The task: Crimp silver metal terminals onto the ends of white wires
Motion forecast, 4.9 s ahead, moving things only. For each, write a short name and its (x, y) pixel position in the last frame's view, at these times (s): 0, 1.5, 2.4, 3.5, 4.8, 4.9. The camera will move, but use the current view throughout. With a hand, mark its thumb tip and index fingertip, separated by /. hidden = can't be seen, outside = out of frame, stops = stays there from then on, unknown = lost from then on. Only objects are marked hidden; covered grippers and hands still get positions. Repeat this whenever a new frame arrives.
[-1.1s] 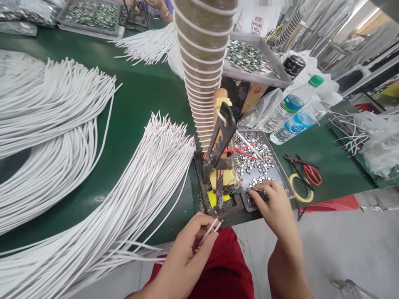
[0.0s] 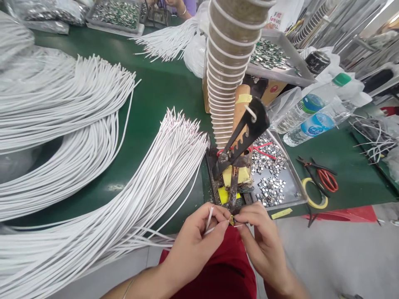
small bunch of white wires: (209, 223) (209, 221) (234, 234) (213, 229) (211, 224) (211, 225)
left hand: (228, 222)/(223, 229) (225, 222)/(224, 229) (235, 233)/(245, 257) (230, 218)/(226, 225) (224, 220)/(224, 226) (223, 220)/(223, 226)
right hand: (239, 222)/(235, 222) (247, 224)/(246, 225) (245, 226)/(238, 229) (242, 219)/(237, 217) (251, 218)/(247, 221) (259, 210)/(256, 209)

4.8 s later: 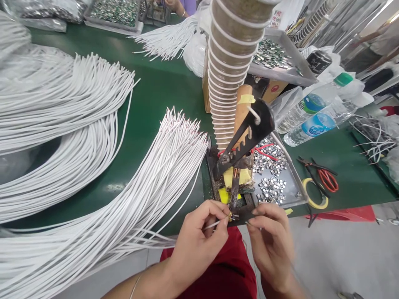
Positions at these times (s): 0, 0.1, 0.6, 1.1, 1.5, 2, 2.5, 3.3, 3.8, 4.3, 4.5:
small bunch of white wires: (212, 225) (212, 226) (200, 244) (200, 244) (200, 244) hidden hidden hidden hidden hidden hidden
bunch of white wires with stripped ends: hidden hidden hidden (200, 170) (185, 180) (228, 238) (206, 225) (213, 234) (228, 251) (216, 231) (215, 224)
left hand: (225, 221)/(225, 227) (224, 221)/(224, 227) (195, 201)/(200, 191) (186, 194)/(195, 193) (185, 200)/(190, 188) (231, 247)/(237, 253) (214, 231)/(217, 235) (218, 245)/(218, 223) (236, 253)/(241, 263) (230, 236)/(230, 244) (227, 232)/(228, 241)
right hand: (252, 219)/(249, 222) (260, 211)/(257, 210) (269, 197)/(265, 197) (266, 198)/(263, 197) (278, 202)/(272, 200) (265, 239)/(259, 240) (244, 238)/(241, 236) (250, 247)/(246, 246) (240, 257)/(237, 260) (265, 200)/(258, 197) (259, 191)/(256, 192)

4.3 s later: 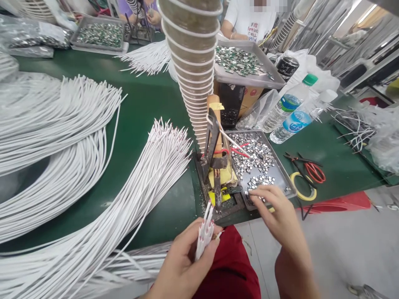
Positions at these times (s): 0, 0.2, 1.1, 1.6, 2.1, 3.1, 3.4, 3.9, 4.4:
bunch of white wires with stripped ends: (205, 233) (204, 227) (201, 217) (201, 211) (201, 214) (211, 232) (214, 232) (209, 230) (200, 220)
left hand: (218, 236)/(219, 244) (216, 233)/(217, 242) (214, 223)/(214, 229) (214, 216)/(213, 220) (213, 218)/(212, 223) (222, 237)/(229, 241) (221, 236)/(226, 244) (216, 233)/(217, 243) (215, 224)/(211, 235)
right hand: (252, 198)/(246, 196) (248, 190)/(246, 191) (234, 224)/(225, 223) (232, 219)/(226, 220) (228, 220)/(223, 222) (231, 227)/(230, 233) (227, 235)/(224, 238) (248, 188)/(248, 189) (231, 221)/(227, 222)

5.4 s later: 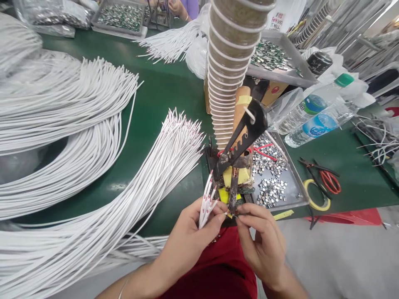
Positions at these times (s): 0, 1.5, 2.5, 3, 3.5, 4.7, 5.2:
bunch of white wires with stripped ends: (207, 206) (222, 230) (222, 233) (215, 231) (214, 221) (211, 208) (213, 219)
left hand: (224, 214)/(220, 223) (225, 236)/(231, 244) (227, 236)/(230, 246) (226, 231)/(221, 244) (227, 224)/(226, 231) (226, 215)/(225, 219) (225, 223)/(226, 229)
right hand: (242, 220)/(238, 220) (232, 235)/(228, 238) (274, 208)/(269, 201) (261, 187)/(260, 189) (244, 222)/(241, 225) (241, 220)/(237, 221) (248, 226)/(248, 223)

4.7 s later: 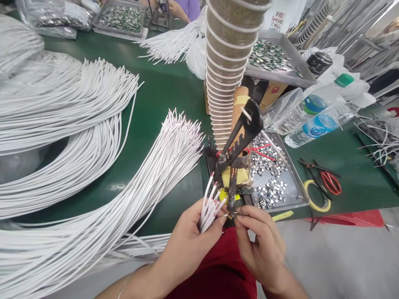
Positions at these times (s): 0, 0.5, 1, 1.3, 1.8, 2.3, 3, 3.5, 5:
bunch of white wires with stripped ends: (210, 208) (212, 220) (220, 232) (220, 228) (221, 233) (215, 232) (205, 222) (205, 213) (222, 231)
left hand: (225, 215)/(224, 219) (224, 224)/(224, 229) (230, 232)/(232, 243) (229, 230)/(235, 239) (228, 235)/(232, 247) (223, 232)/(226, 241) (223, 222)/(219, 230) (224, 214)/(221, 221) (226, 234)/(232, 248)
right hand: (240, 221)/(235, 221) (247, 227)/(247, 224) (245, 223)/(241, 224) (244, 217)/(242, 223) (245, 225)/(237, 226) (265, 191)/(261, 190) (244, 222)/(236, 222) (241, 218)/(237, 220) (237, 229)/(235, 231)

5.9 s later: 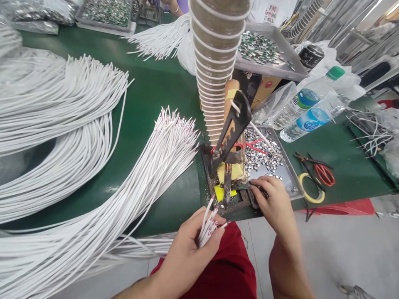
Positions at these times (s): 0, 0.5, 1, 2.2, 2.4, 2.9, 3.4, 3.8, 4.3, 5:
bunch of white wires with stripped ends: (208, 226) (207, 218) (202, 214) (205, 217) (213, 224) (216, 220) (219, 230) (216, 225) (208, 215) (205, 207)
left hand: (218, 226)/(222, 233) (221, 221)/(218, 228) (220, 217)/(217, 223) (221, 220)/(220, 226) (223, 234)/(222, 237) (220, 227)/(227, 235) (226, 235)/(226, 245) (221, 230)/(223, 244) (217, 219)/(216, 231) (222, 217)/(218, 221)
right hand: (253, 183)/(250, 182) (240, 217)/(235, 217) (242, 219)/(236, 218) (238, 221)/(236, 219) (227, 231)/(222, 230) (230, 225)/(226, 227) (239, 233)/(231, 236) (260, 185)/(257, 185) (245, 211)/(241, 213) (241, 218)/(235, 217)

